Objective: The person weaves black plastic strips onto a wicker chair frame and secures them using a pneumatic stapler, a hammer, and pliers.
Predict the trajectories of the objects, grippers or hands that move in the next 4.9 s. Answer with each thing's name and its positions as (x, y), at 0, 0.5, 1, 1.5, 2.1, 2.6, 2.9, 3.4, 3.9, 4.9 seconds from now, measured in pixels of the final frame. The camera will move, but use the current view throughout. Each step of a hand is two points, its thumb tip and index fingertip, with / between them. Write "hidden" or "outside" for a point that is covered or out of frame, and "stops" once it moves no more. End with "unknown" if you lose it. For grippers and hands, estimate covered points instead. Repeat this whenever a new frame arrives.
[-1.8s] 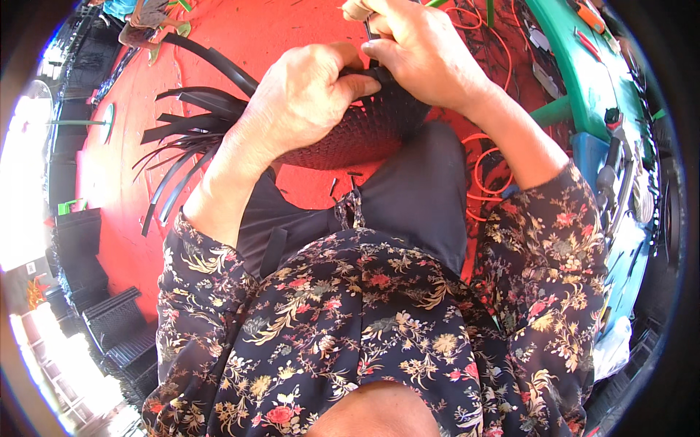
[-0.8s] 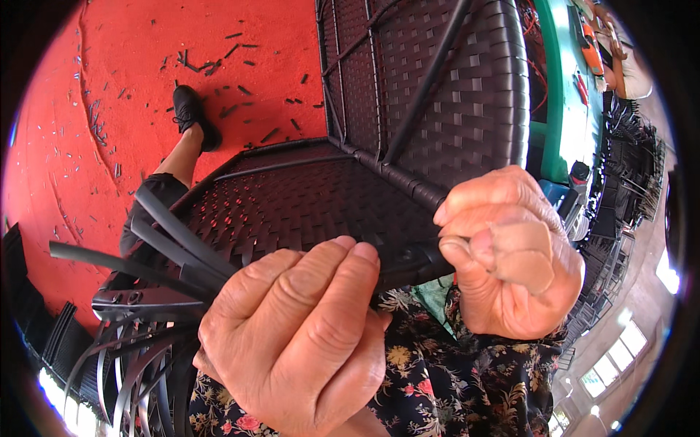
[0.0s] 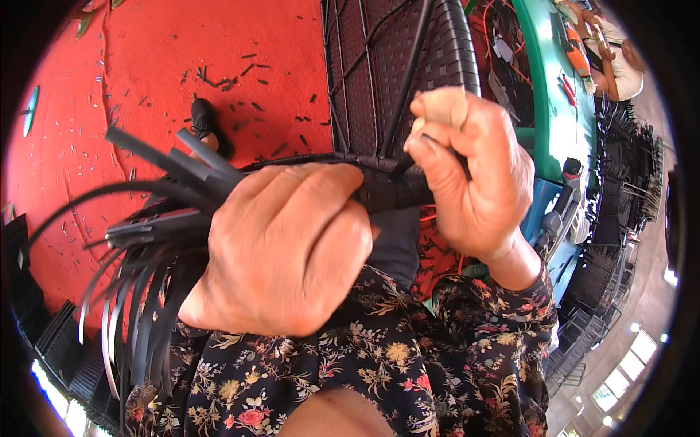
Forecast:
black wicker chair: (372, 153) (370, 132) (355, 148) (376, 138) (365, 78) (351, 30) (354, 42) (354, 73) (375, 87) (381, 111)
black plastic strip: hidden hidden hidden hidden (400, 96) (384, 100) (396, 118) (387, 74) (393, 63) (377, 72)
left hand: (358, 230)/(337, 222) (335, 197)/(329, 190) (384, 271)/(331, 264) (320, 209)/(353, 136) (341, 95)/(355, 81) (357, 93)/(353, 75) (368, 94)/(354, 83) (373, 99)/(355, 89) (379, 101)/(348, 92) (363, 110)/(349, 97)
right hand: (411, 132)/(420, 103) (389, 184)/(429, 136) (379, 265)/(443, 194) (410, 197)/(452, 142) (382, 109)/(392, 75) (408, 61)/(409, 76) (423, 79)/(428, 104) outside/(381, 4) (403, 39)/(379, 10) (389, 59)/(375, 53)

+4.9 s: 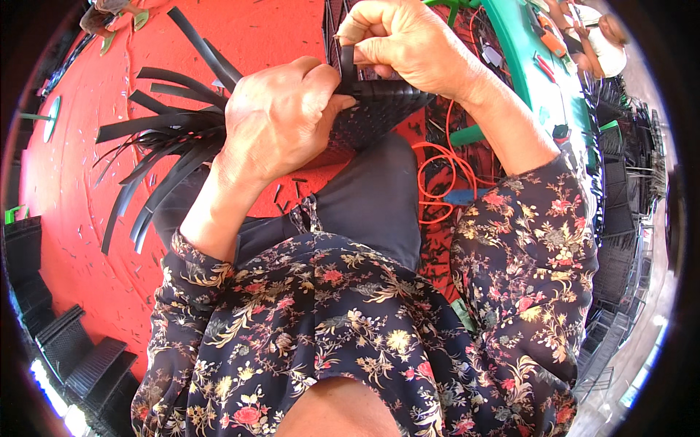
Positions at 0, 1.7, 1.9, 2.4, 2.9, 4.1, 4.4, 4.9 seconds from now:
black wicker chair: (355, 98) (347, 96) (344, 96) (344, 83) (345, 102) (317, 112) stops
black plastic strip: (348, 66) (349, 74) (345, 69) (361, 109) (366, 100) (366, 84) (370, 87) (376, 83)
left hand: (341, 101)/(325, 88) (338, 94)/(325, 84) (333, 89)/(322, 79) (331, 90)/(339, 69) (344, 91)/(347, 73) (340, 81)/(340, 69) (343, 79)/(342, 64) (347, 80)/(342, 79)
right hand: (356, 53)/(344, 51) (366, 101)/(363, 76) (365, 98)/(356, 84) (368, 109)/(374, 121) (359, 124)/(375, 132) (372, 90)/(390, 75) (374, 101)/(387, 94) (382, 91)/(412, 74)

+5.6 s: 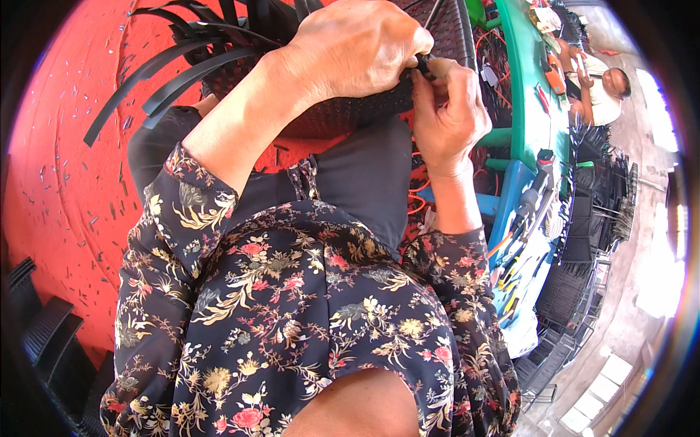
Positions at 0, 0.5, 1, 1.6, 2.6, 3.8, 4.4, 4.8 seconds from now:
black wicker chair: (377, 76) (380, 78) (385, 82) (381, 86) (388, 75) (428, 74) (392, 70) (387, 72)
black plastic strip: (424, 68) (428, 62) hidden hidden hidden hidden (400, 31) (403, 25)
left hand: (416, 48)/(420, 40) (408, 50)/(405, 45) (400, 48)/(413, 39) (407, 51)/(406, 44) (399, 58)/(411, 45) (412, 67)/(433, 49) (395, 49)/(390, 32) (398, 53)/(391, 34)
right hand: (415, 76)/(429, 62) (422, 75)/(432, 48) (407, 68)/(429, 19) (409, 75)/(422, 25) (426, 54)/(417, 14) (399, 51)/(383, 43) (406, 18)/(403, 5) (408, 15)/outside

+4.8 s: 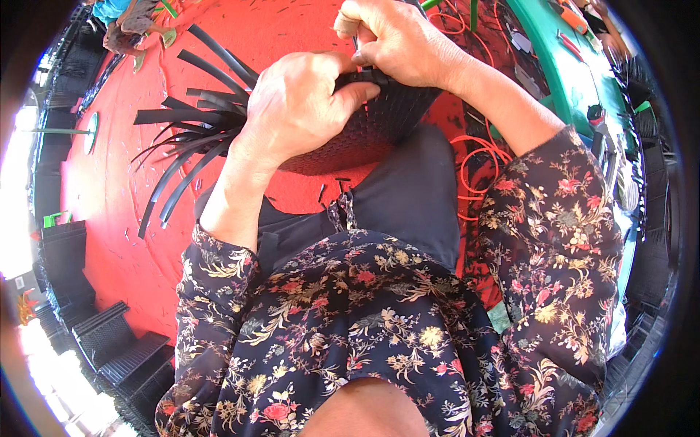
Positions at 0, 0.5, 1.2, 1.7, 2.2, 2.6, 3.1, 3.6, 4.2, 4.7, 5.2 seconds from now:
black wicker chair: (361, 109) (350, 95) (316, 165) (319, 168) (359, 90) (385, 63) (352, 61) (356, 61) (340, 60) (339, 45) (307, 61)
black plastic strip: (359, 57) (352, 96) (331, 224) (332, 223) hidden hidden hidden hidden hidden hidden hidden
black plastic strip: (268, 251) (268, 251) (268, 251) (268, 251) (268, 251) (268, 251) (268, 251) (268, 251) (268, 251) (291, 191) (334, 96)
left hand: (362, 89)/(350, 73) (363, 110)/(328, 93) (360, 292)/(296, 245) (363, 286)/(301, 239) (347, 141)/(321, 106) (376, 84)/(359, 25) (360, 72)/(347, 51) (350, 77)/(339, 57) (330, 71)/(328, 31) (346, 79)/(342, 17) (376, 208)/(391, 183)
right hand: (358, 45)/(352, 30) (352, 49)/(334, 25) (509, 152)/(461, 25) (522, 143)/(467, 19) (438, 10)/outside (388, 62)/(404, 30) (389, 29)/(374, 16) (369, 33)/(366, 16) (357, 21)/(361, 13) (363, 33)/(365, 25) (353, 51)/(353, 33)

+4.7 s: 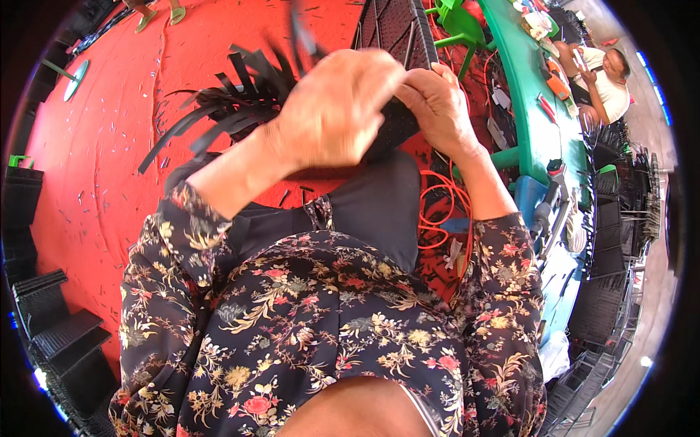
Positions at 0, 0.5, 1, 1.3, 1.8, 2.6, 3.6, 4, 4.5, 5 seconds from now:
black wicker chair: (372, 87) (346, 90) (365, 106) (363, 105) (370, 98) (381, 111) (389, 115) (394, 119) (399, 122) (404, 124)
black plastic strip: (292, 185) (357, 124) (425, 70) (423, 71) (377, 100) (396, 75) (396, 90) (393, 97) stops
left hand: (377, 117)/(403, 75) (364, 223)/(383, 205) (380, 94)/(380, 80) (375, 94)/(375, 92) (377, 98)/(381, 85) (379, 115)/(395, 90) (373, 127)/(397, 100) (371, 138)/(399, 106) unknown
right hand: (395, 86)/(397, 80) (384, 97)/(391, 84) (409, 78)/(407, 75) (409, 66)/(411, 93) (425, 63)/(427, 102) (377, 51)/(397, 58) (391, 84)/(388, 86) (389, 106)/(373, 102) (400, 117)/(393, 111) (405, 114)/(380, 101)

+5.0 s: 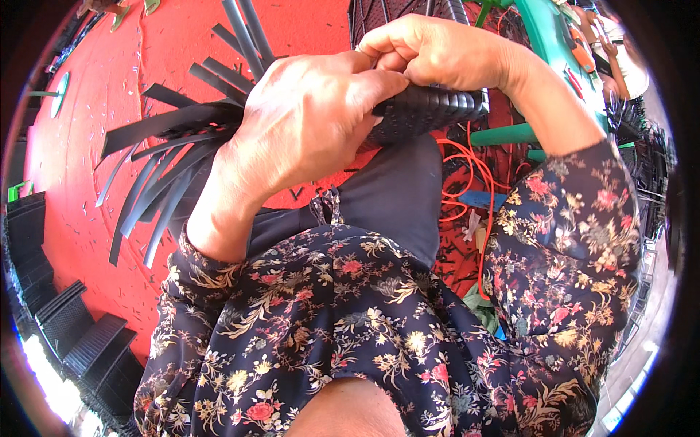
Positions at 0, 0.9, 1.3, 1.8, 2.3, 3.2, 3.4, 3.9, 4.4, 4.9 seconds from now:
black wicker chair: (392, 98) (365, 80) (373, 78) (379, 89) (385, 98) (402, 59) (371, 64) (377, 50) (360, 53) (366, 43)
gray pneumatic stapler: (571, 185) (571, 185) (571, 185) (571, 185) (571, 185) (571, 185) (568, 188) (577, 183) (568, 129) (531, 119)
black plastic strip: (383, 73) (374, 75) (390, 70) (370, 48) hidden hidden hidden hidden hidden hidden
left hand: (359, 112)/(389, 77) (368, 83)/(368, 59) (388, 91)/(358, 74) (382, 93)/(365, 70) (380, 81)/(383, 62) (375, 29)/(375, 14) (358, 39)/(356, 28) (363, 45)/(359, 37) (387, 48)/(386, 33) (413, 56)/(418, 40)
right hand: (393, 86)/(364, 73) (398, 82)/(402, 81) (399, 46)/(404, 45) (376, 47)/(379, 49) (381, 53)/(381, 54) (503, 51)/(514, 45) (567, 154)/(585, 167) (566, 176)/(568, 184) (581, 193)/(566, 146) (526, 185)/(510, 136)

